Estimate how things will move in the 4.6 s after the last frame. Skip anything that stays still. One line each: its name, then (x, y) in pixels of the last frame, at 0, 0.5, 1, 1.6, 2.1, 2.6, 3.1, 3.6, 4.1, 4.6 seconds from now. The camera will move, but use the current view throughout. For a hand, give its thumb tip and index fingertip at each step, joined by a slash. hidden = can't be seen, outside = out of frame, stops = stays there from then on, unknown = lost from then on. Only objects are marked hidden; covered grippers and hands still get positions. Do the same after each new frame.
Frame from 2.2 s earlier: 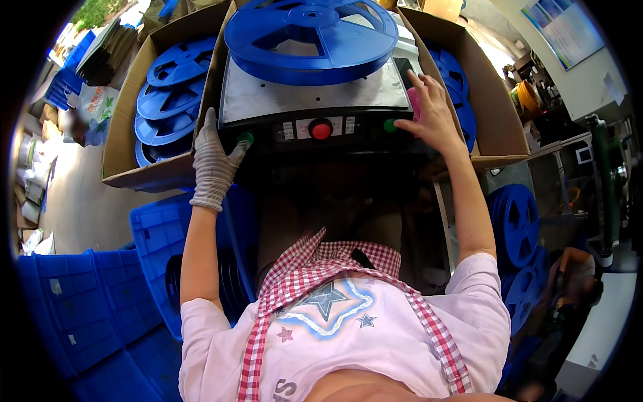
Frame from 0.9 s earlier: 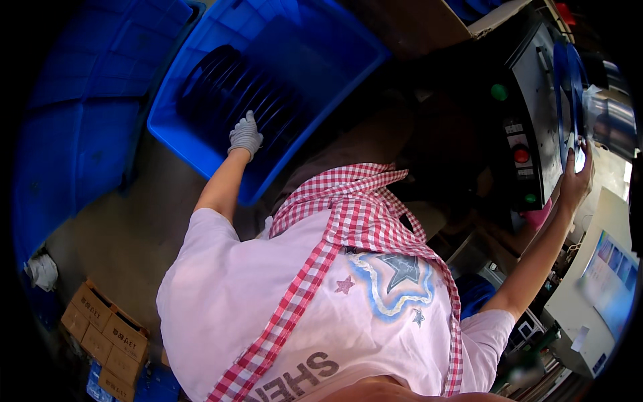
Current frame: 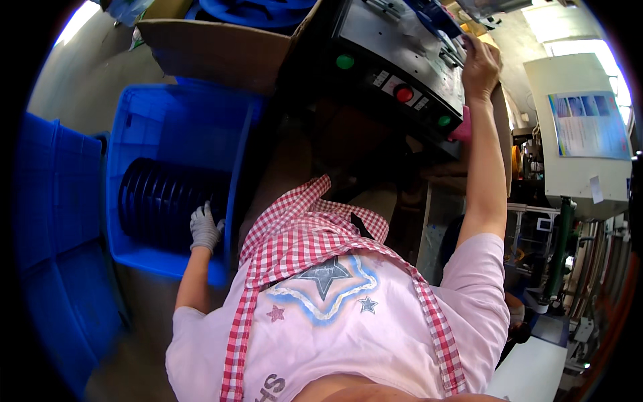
blue plastic reel: (436, 17) (230, 207) (209, 216) hidden hidden hidden hidden hidden hidden hidden
blue plastic reel half: outside outside outside outside outside outside outside (472, 224) (442, 196) (456, 195)
blue plastic reel half: (494, 111) (494, 111) (494, 111) (494, 111) (494, 111) (483, 111) (551, 142) (527, 217) (508, 217) (335, 150)
left hand: (223, 222)/(204, 201) (201, 227)/(197, 219) (203, 224)/(203, 216) (210, 49)/(220, 26) outside outside outside (389, 128)/(416, 142) (399, 206)/(385, 155) (280, 157)/(292, 99)
right hand: (464, 44)/(464, 34) (319, 170)/(295, 162) (223, 224)/(211, 226) (448, 150)/(444, 134) (490, 135)/(491, 131) (454, 135)/(466, 139) (531, 154)/(524, 150) (499, 205)/(487, 182) (478, 205)/(456, 148) (379, 214)/(416, 134)

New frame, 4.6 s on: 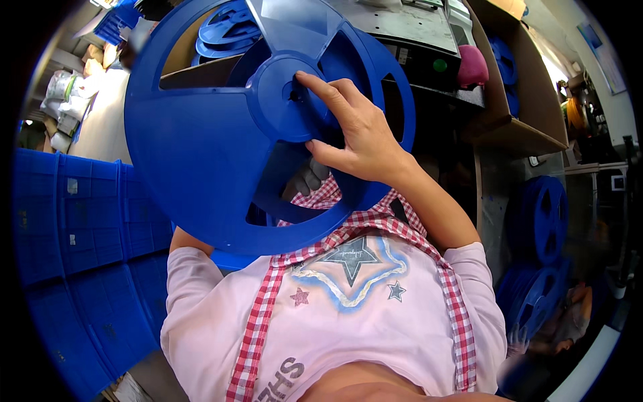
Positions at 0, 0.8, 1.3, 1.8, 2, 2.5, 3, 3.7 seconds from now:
blue plastic reel half: (372, 106) (350, 89) (386, 83) (329, 101) (350, 100) (357, 98) (342, 94) (376, 67)
blue plastic reel half: (263, 111) (273, 120) (425, 118) (383, 96) (390, 94) (401, 89) (395, 89) (363, 47)
left hand: (228, 123)/(249, 95) (305, 146)/(292, 97) (368, 104)/(337, 62) (350, 107)/(334, 73) (351, 107)/(336, 70) (351, 110)/(330, 66) (355, 105)/(331, 67) (344, 63)/(359, 45)
right hand: (317, 146)/(304, 77) (353, 114)/(347, 83) (375, 130)/(377, 103) (367, 104)/(374, 68) (369, 102)/(375, 66) (368, 100)/(370, 67) (365, 99)/(370, 66) (399, 74)/(399, 32)

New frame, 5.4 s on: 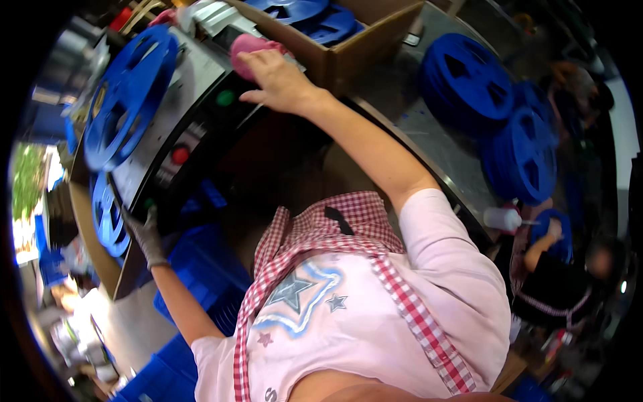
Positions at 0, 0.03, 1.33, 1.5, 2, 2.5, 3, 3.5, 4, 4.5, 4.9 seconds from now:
blue plastic reel half: (136, 103) (136, 103) (136, 103) (136, 103) (134, 104) (136, 370) (194, 345) (206, 335) (253, 332) (260, 303) (271, 285)
blue plastic reel half: (123, 95) (123, 95) (123, 95) (123, 95) (123, 98) (130, 373) (201, 354) (209, 340) (253, 335) (260, 304) (272, 284)
left hand: (151, 205)/(122, 204) (151, 204)/(122, 203) (176, 244)/(168, 233) (144, 229)/(133, 218) (119, 143)/(118, 127) (138, 391)/(128, 382) (204, 351)/(195, 344) (286, 296)/(284, 291) (277, 304)/(278, 300) (257, 306)/(257, 302) (272, 288)/(273, 290)
right hand: (241, 98)/(239, 58) (239, 93)/(238, 54) (195, 371)/(180, 377) (222, 365)/(215, 383) (335, 185)/(315, 174) (295, 192)/(277, 182) (203, 331)/(194, 337) (198, 312)/(195, 316) (257, 317)/(257, 320) (259, 245)/(249, 246) (279, 232)/(268, 232)

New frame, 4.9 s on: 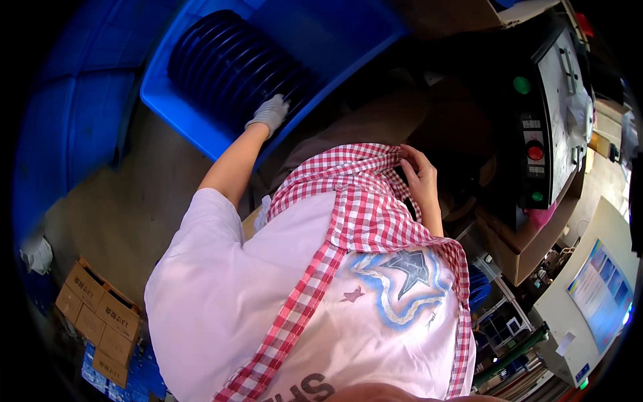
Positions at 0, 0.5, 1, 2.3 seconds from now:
blue plastic reel half: (294, 104) (277, 112) (277, 112) hidden
blue plastic reel half: (300, 109) (284, 117) (284, 117) hidden
left hand: (287, 102)/(279, 99) (267, 130)/(266, 118) (261, 110)/(247, 92) (476, 97)/(479, 93)
right hand: (404, 162)/(404, 147) (407, 176)/(409, 161) (416, 173)/(419, 160) (530, 180)/(536, 180)

